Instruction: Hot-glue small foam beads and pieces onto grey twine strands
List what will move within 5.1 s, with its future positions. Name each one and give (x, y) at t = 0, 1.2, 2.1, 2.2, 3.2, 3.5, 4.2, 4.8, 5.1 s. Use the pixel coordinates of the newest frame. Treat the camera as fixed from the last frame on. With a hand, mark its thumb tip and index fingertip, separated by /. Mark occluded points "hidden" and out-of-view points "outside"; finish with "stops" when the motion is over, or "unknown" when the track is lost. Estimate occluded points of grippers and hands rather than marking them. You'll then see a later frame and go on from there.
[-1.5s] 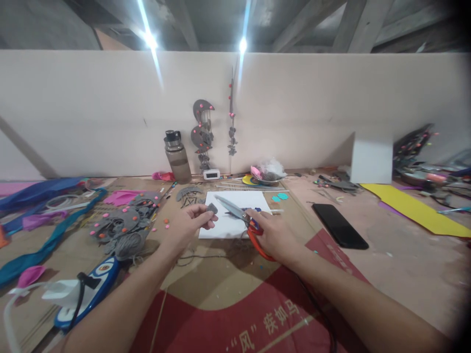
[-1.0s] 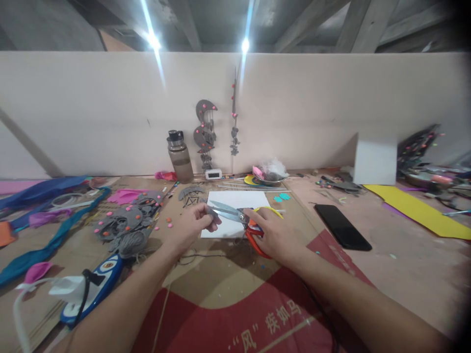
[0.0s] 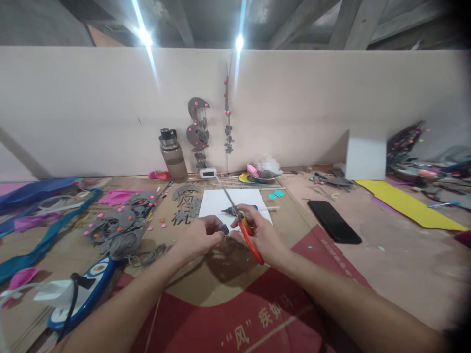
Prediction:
small grey foam piece: (223, 228) (208, 208) (209, 212) (211, 212) (209, 216) (215, 216) (219, 211) (209, 210) (211, 209)
left hand: (223, 236)/(223, 235) (210, 212)/(206, 213) (211, 212)/(203, 218) (211, 212)/(204, 217) (214, 219)/(211, 220) (215, 215)/(210, 220) (219, 217)/(215, 209) (211, 210)/(205, 205) (210, 212)/(207, 206)
right hand: (233, 234)/(236, 210) (246, 230)/(240, 213) (246, 229)/(240, 213) (247, 228)/(240, 212) (245, 230)/(238, 214) (246, 230)/(238, 216) (239, 225)/(238, 210) stops

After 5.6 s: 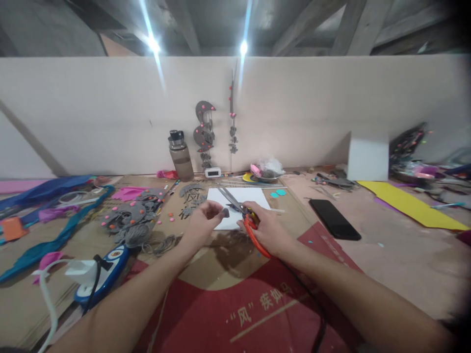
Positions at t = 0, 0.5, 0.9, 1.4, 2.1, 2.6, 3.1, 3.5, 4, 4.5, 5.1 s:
scissors with red and yellow handles: (246, 216) (235, 223) (247, 223) (249, 221) (248, 222) stops
small grey foam piece: (225, 212) (216, 211) (219, 212) (216, 209) (219, 213) (221, 217) (219, 215) (219, 213) (217, 210) (216, 209) (219, 211)
left hand: (225, 215)/(222, 211) (216, 213)/(217, 212) (220, 215)/(217, 211) (218, 211)/(214, 205) (220, 214)/(216, 211) (225, 224)/(224, 214) (223, 222)/(223, 213) (225, 221)/(223, 213) (225, 220)/(221, 205) stops
right hand: (240, 223)/(240, 209) (229, 233)/(228, 216) (244, 228)/(244, 211) (247, 227)/(246, 211) (248, 231)/(245, 215) stops

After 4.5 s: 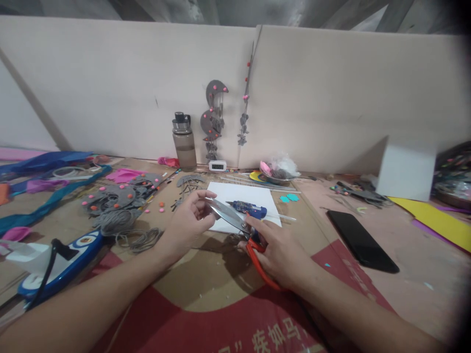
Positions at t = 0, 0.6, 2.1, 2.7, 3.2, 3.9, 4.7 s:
scissors with red and yellow handles: (248, 230) (249, 229) (255, 222) (252, 227) (250, 226) (251, 223) (249, 222)
small grey foam piece: (210, 204) (215, 207) (215, 206) (215, 207) (217, 208) (220, 213) (219, 212)
left hand: (219, 217)/(216, 198) (217, 215)/(215, 201) (216, 209)/(214, 206) (215, 206)/(212, 203) (216, 207)/(216, 199) (222, 213)/(221, 208) (224, 214)/(222, 212)
right hand: (244, 244)/(243, 221) (245, 241)/(246, 218) (249, 233)/(252, 214) (246, 240)/(247, 219) (247, 239)/(249, 218) stops

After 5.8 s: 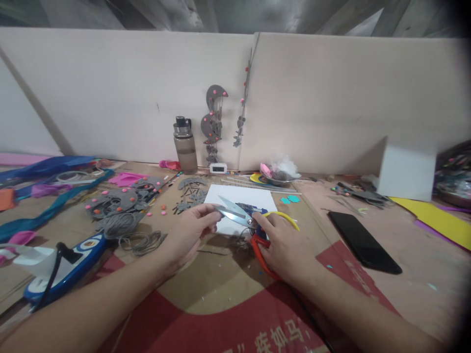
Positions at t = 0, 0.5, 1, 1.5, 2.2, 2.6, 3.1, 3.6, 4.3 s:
right hand: (251, 236)/(253, 218) (254, 237)/(253, 217) (259, 238)/(251, 217) (258, 237)/(250, 218) (259, 238)/(251, 218) (259, 238)/(251, 219) (256, 231)/(256, 214) (260, 233)/(257, 215) (262, 235)/(256, 218)

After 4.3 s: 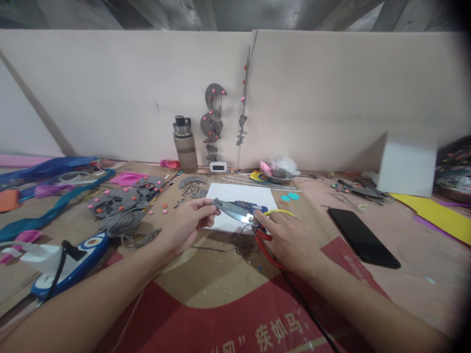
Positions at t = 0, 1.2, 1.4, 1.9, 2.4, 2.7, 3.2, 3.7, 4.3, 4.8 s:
left hand: (219, 208)/(220, 209) (217, 207)/(216, 207) (216, 206)/(216, 208) (217, 206)/(215, 210) (215, 206)/(212, 205) (213, 204)/(211, 205) (215, 207)/(216, 205) (219, 212)/(222, 208) stops
right hand: (262, 232)/(256, 215) (261, 232)/(254, 214) (262, 232)/(254, 215) (265, 234)/(253, 216) (263, 228)/(255, 214) (257, 230)/(252, 215) (248, 239)/(250, 217) stops

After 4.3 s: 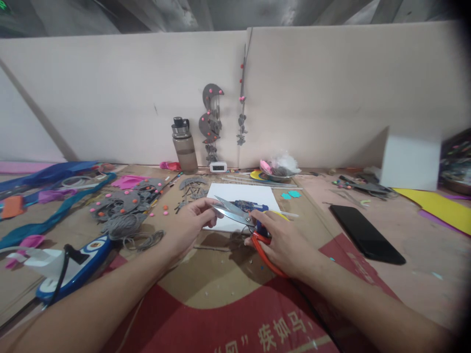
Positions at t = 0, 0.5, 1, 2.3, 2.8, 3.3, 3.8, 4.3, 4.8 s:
small grey foam piece: (218, 211) (218, 211) (218, 211) (218, 210) (220, 207) (220, 212) (216, 202) stops
left hand: (220, 211)/(222, 209) (219, 213)/(222, 209) (220, 213)/(222, 210) (220, 207)/(220, 208) (220, 208)/(222, 207) (220, 207)/(220, 207) (219, 209)/(218, 197) (216, 206)/(214, 198) (216, 206)/(212, 198)

